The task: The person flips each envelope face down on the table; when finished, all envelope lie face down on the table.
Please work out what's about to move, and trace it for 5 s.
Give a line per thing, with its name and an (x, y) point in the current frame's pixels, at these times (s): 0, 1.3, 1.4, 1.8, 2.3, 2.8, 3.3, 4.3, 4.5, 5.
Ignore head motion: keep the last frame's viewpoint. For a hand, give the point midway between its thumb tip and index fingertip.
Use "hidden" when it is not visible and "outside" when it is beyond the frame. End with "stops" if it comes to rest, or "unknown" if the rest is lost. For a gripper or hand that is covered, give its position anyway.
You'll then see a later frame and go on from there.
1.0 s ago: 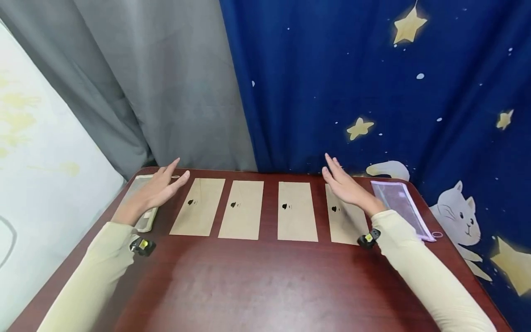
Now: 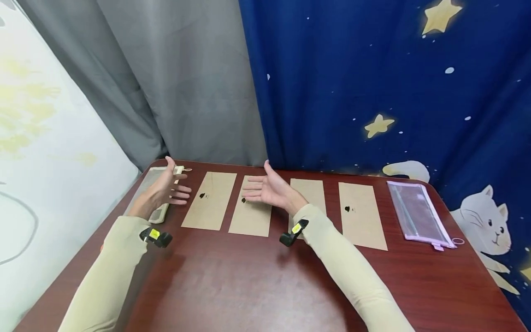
brown paper envelope: (210, 200) (212, 195) (214, 190) (214, 189) (214, 178) (210, 164) (206, 156) (208, 180) (207, 188) (206, 197)
left hand: (173, 165) (191, 179) (194, 179) (193, 180) (193, 169) (195, 161) (199, 173) (187, 180) (186, 184) (185, 192)
right hand: (252, 169) (227, 184) (226, 186) (227, 188) (212, 179) (196, 180) (199, 174) (218, 174) (218, 184) (222, 198)

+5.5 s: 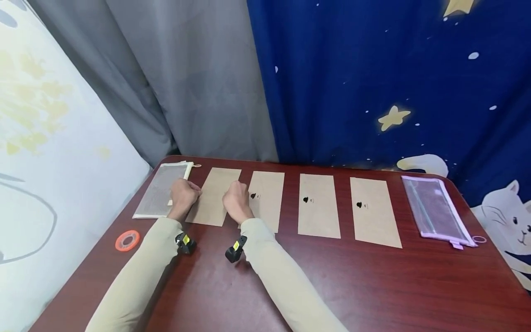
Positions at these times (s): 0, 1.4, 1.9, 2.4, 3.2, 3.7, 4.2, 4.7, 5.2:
brown paper envelope: (264, 200) (264, 200) (260, 200) (262, 193) (262, 187) (263, 176) (255, 169) (257, 165) (258, 178)
left hand: (194, 192) (237, 186) (238, 186) (236, 186) (237, 177) (241, 172) (245, 168) (249, 183) (245, 188)
right hand: (223, 195) (279, 188) (275, 189) (273, 184) (273, 183) (243, 190) (249, 187) (252, 180) (261, 178)

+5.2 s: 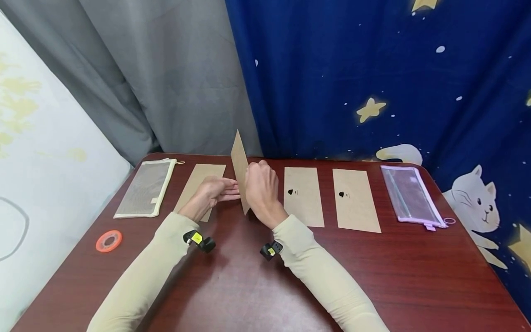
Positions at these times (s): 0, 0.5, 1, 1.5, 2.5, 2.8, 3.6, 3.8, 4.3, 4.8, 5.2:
brown paper envelope: (241, 172) (242, 172) (244, 186) (244, 192) stops
left hand: (231, 183) (220, 181) (221, 187) (222, 192) (225, 188) (246, 188) (280, 184) (280, 183) (277, 184) (276, 184) (277, 179)
right hand: (245, 172) (250, 170) (256, 187) (259, 196) (259, 185) (286, 182) (321, 183) (319, 184) (316, 190) stops

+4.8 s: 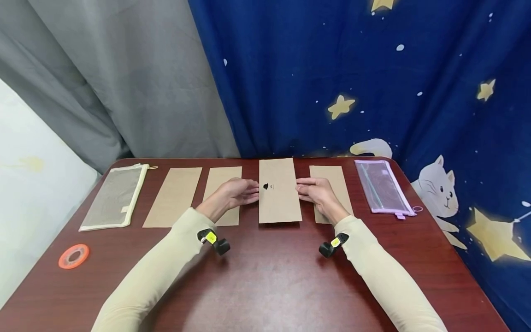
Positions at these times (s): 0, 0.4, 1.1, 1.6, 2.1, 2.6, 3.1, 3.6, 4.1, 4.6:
brown paper envelope: (279, 190) (278, 187) (275, 186) (268, 173) (260, 169) (268, 176) (272, 174) (273, 175) (274, 187) (273, 192)
left hand: (253, 184) (253, 180) (254, 178) (255, 175) (254, 170) (256, 189) (258, 191) (251, 184) (252, 193) (252, 198)
right hand: (292, 185) (291, 186) (288, 184) (255, 196) (264, 189) (272, 185) (276, 172) (286, 173) (286, 189) (285, 196)

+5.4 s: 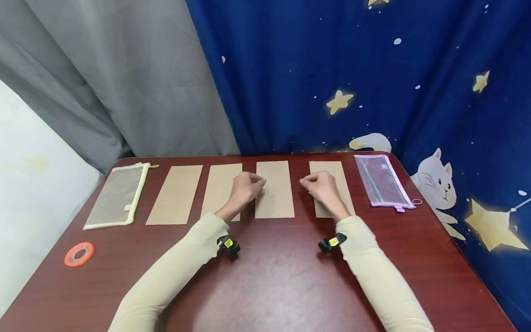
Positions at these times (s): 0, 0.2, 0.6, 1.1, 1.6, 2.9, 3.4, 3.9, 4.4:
brown paper envelope: (331, 189) (331, 189) (331, 189) (330, 189) (329, 186) (318, 178) (316, 168) (320, 173) (320, 170)
left hand: (261, 182) (276, 181) (296, 174) (302, 175) (305, 180) (301, 170) (307, 166) (306, 180) (306, 184)
right hand: (299, 181) (320, 180) (345, 184) (344, 185) (342, 187) (318, 180) (317, 187) (322, 178) (329, 171)

